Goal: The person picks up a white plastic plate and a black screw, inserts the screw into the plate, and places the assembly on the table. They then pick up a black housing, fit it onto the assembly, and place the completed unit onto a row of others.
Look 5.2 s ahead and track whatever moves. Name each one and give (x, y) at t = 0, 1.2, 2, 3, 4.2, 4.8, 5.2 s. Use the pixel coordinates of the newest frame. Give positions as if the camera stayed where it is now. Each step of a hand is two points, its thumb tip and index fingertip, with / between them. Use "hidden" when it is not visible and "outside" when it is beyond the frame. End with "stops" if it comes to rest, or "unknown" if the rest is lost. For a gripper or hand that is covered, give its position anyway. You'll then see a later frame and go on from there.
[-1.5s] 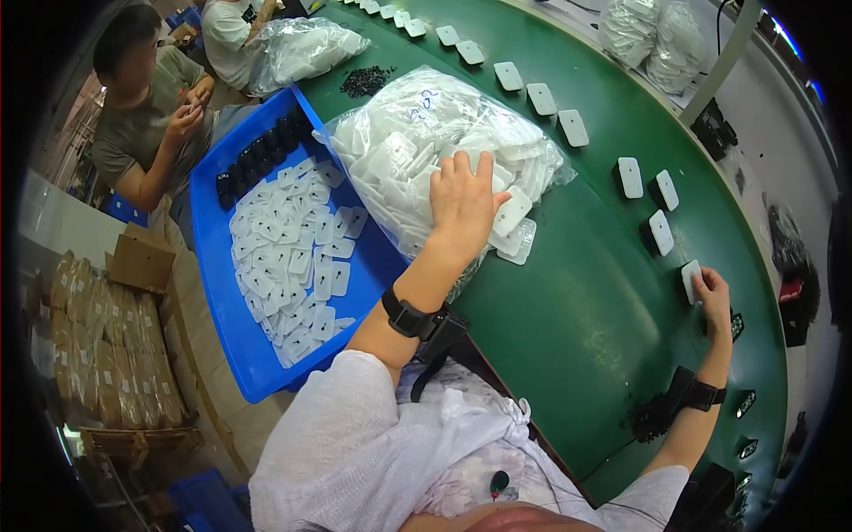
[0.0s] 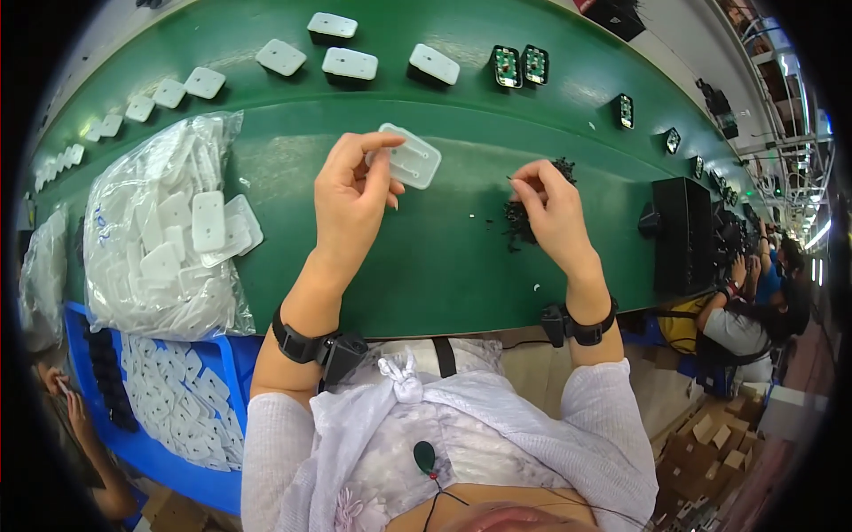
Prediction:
white plastic plate: (407, 156) (438, 185) (447, 167) (441, 175) (399, 211) (404, 199) (408, 190)
black housing with circuit board: (506, 66) (506, 66) (506, 66) (506, 66) (414, 192) (394, 208) (391, 178)
left hand: (385, 155)/(395, 135) (431, 185)/(433, 176) (435, 185)/(434, 177) (412, 166)/(422, 166) (366, 219)/(381, 169) (362, 234)/(389, 194) (395, 214)/(388, 192)
right hand: (520, 183)/(525, 183) (454, 183)/(456, 174) (450, 180)/(458, 182) (441, 183)/(457, 176) (442, 203)/(429, 167) (420, 220)/(403, 189) (429, 188)/(416, 152)

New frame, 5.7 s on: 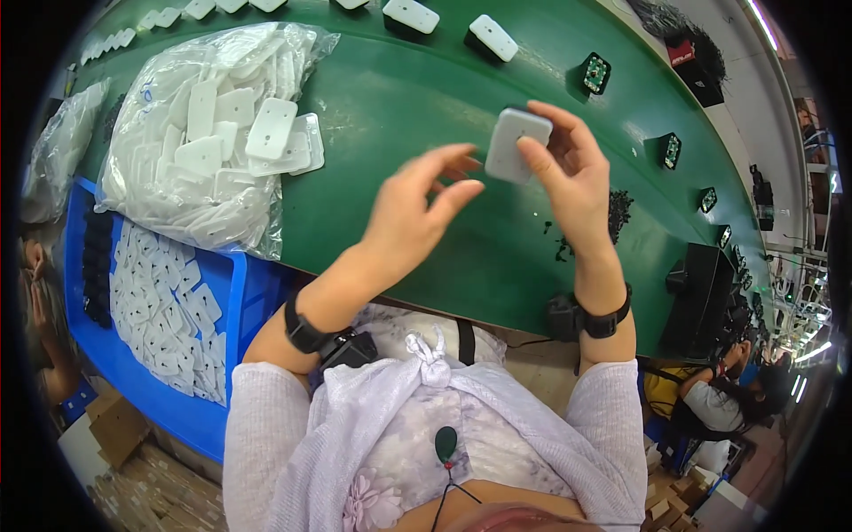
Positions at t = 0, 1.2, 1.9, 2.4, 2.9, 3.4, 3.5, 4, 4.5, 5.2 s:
white plastic plate: (516, 146) (566, 59) stops
black housing with circuit board: (519, 120) (559, 69) stops
white plastic plate: (270, 128) (304, 102) (510, 145) (511, 151) (518, 149) (523, 138) (523, 140) (529, 150) (535, 161) (469, 159)
black housing with circuit board: (595, 73) (595, 73) (595, 73) (595, 73) (595, 73) (595, 73) (595, 73) (595, 73) (595, 73) (575, 58)
left hand: (477, 184)/(471, 150) (281, 124)/(293, 96) (495, 137)/(503, 119) (503, 159)/(519, 150) (502, 155)/(510, 151) (507, 159)/(510, 135) (503, 162)/(507, 147) (510, 163)/(507, 161) (506, 153)/(509, 154) (472, 140)/(447, 113)
right hand: (524, 144)/(532, 108) (576, 146)/(578, 138) (545, 219)/(550, 217) (522, 157)/(529, 138) (516, 168)/(520, 163) (525, 163)/(530, 160) (525, 162)/(531, 161) (516, 168)/(530, 169) (518, 173)/(533, 172) (562, 51)/(576, 56)

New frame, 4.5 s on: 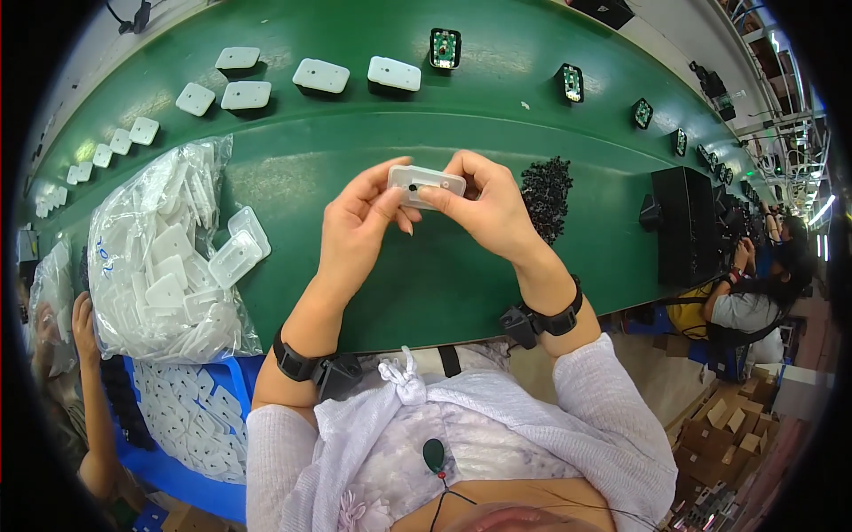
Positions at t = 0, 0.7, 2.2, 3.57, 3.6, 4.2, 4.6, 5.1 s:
white plastic plate: (426, 186) (368, 204) hidden (429, 129) (438, 115) (473, 80) (448, 80) (448, 80)
black housing with circuit board: (445, 48) (443, 52) (372, 217) (426, 109) (435, 99) (466, 91) (442, 93) (442, 93)
white plastic plate: (236, 258) (236, 258) (236, 258) hidden hidden (237, 235) (360, 187) (395, 185)
left hand: (401, 188)/(407, 185) (377, 182)/(345, 168) (341, 242)/(372, 197) (278, 244)/(258, 217) (255, 251)/(235, 225) (242, 258)/(230, 227) (335, 187)/(335, 164) (372, 185)/(375, 174)
right hand: (424, 198)/(440, 189) (436, 47)/(455, 43) (422, 214)/(390, 194) (444, 112)/(440, 82) (449, 104)/(445, 77) (466, 64)/(477, 55) (506, 203)/(512, 192) (489, 198)/(491, 192)

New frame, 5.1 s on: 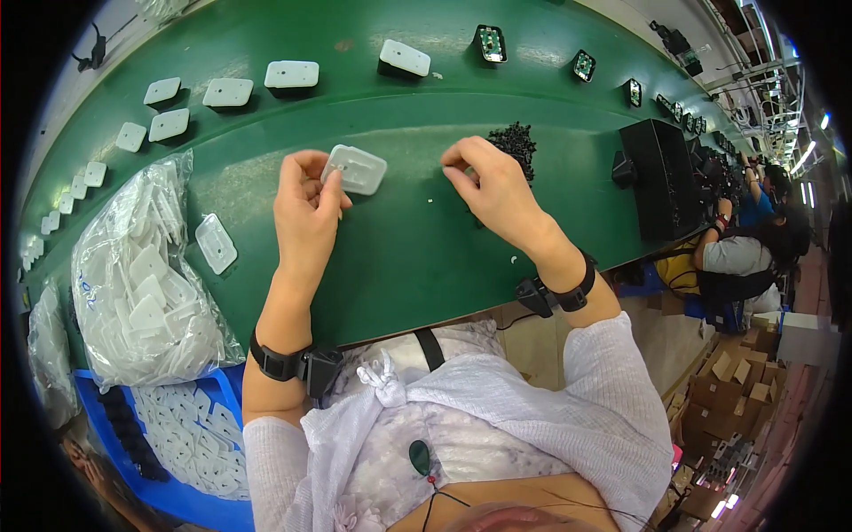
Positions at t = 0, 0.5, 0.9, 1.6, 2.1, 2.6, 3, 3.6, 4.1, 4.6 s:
white plastic plate: (355, 170) (380, 174) (392, 178) (390, 170) (384, 164) (386, 168) (394, 169) (355, 203) (373, 198) (366, 218)
small black screw: hidden (385, 171) (386, 180) (383, 177) (376, 177) (383, 174) (382, 172) (352, 196) (377, 192) hidden
black housing with circuit board: (491, 44) (491, 44) (491, 44) (491, 44) (491, 44) (491, 44) (491, 44) (453, 41) (411, 155) (355, 203)
left hand: (333, 174)/(334, 162) (372, 183)/(375, 166) (378, 188)/(380, 173) (374, 185)/(380, 178) (376, 184)/(372, 177) (376, 181)/(377, 180) (366, 169)/(376, 169) (346, 182)/(325, 168) (356, 214)/(361, 160) (324, 220)/(344, 179)
right hand: (453, 171)/(455, 165) (397, 169)/(390, 157) (399, 178)/(400, 169) (397, 181)/(405, 176) (386, 181)/(394, 181) (395, 176)/(412, 144) (390, 176)/(411, 170) (441, 36)/(460, 17) (431, 159)/(418, 122) (392, 204)/(367, 176)

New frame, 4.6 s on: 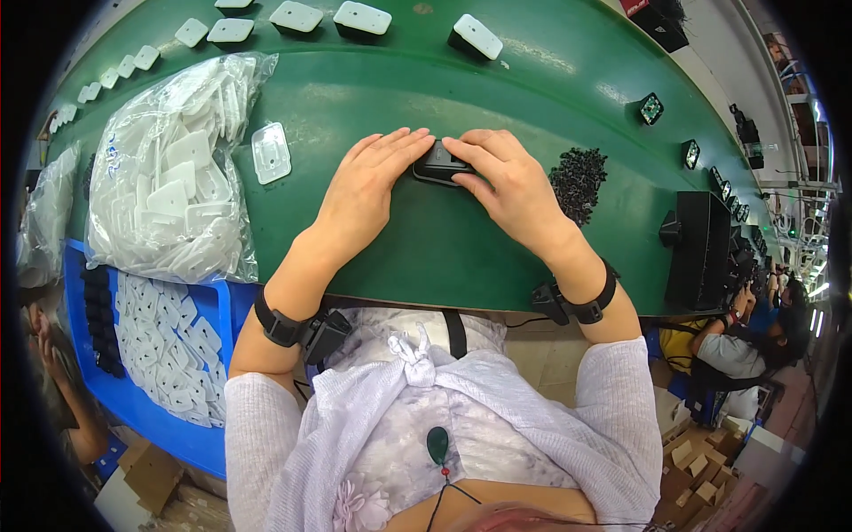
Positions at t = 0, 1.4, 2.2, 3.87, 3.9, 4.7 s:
white plastic plate: (437, 181) hidden hidden hidden hidden (470, 155)
black housing with circuit board: (441, 160) (466, 142) (466, 160) (458, 166) (456, 167) (457, 135)
left hand: (390, 169)/(426, 137) (462, 158)/(448, 82) (466, 171)/(471, 128) (395, 190)/(437, 152) (399, 191)/(436, 153) (434, 167)/(438, 152)
right hand: (462, 178)/(451, 142) (503, 151)/(474, 123) (481, 172)/(454, 138) (471, 177)/(453, 147) (472, 176)/(454, 146) (462, 155)/(467, 110)

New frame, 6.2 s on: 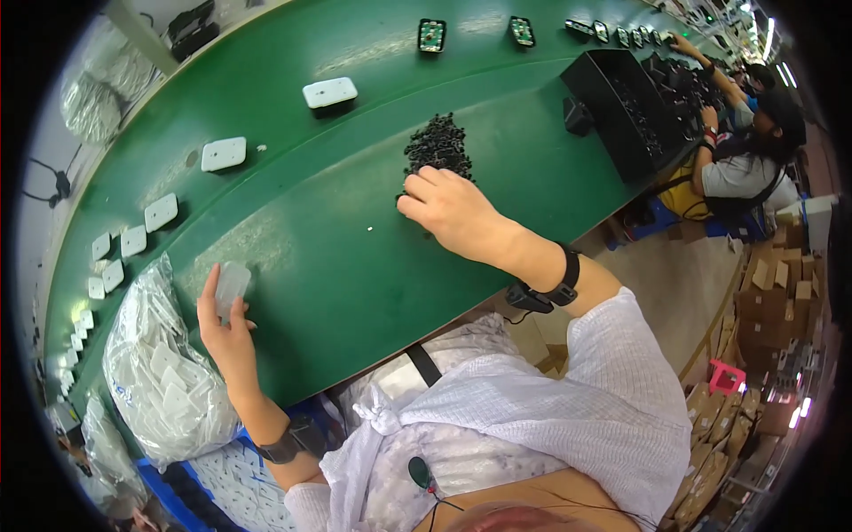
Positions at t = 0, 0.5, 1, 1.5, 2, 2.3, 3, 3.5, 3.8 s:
white plastic plate: (232, 290) (288, 213) (302, 223) (306, 223) (314, 223) (318, 233) (314, 211) stops
small black screw: hidden hidden (338, 194) (334, 207) (331, 221) (322, 220) (320, 221) hidden hidden
left hand: (235, 300)/(216, 263) (283, 216)/(268, 180) (296, 226)/(287, 205) (301, 228)/(301, 218) (317, 229)/(315, 206) (318, 228)/(318, 218) (311, 227)/(310, 214) (316, 229)/(309, 224) (313, 229)/(309, 232)
right hand: (420, 210)/(414, 207) (391, 187)/(380, 178) (331, 179)/(331, 189) (334, 192)/(335, 194) (335, 222)/(318, 188) (333, 224)/(323, 210) (338, 220)/(338, 214) (328, 225)/(331, 220) (322, 229)/(328, 212)

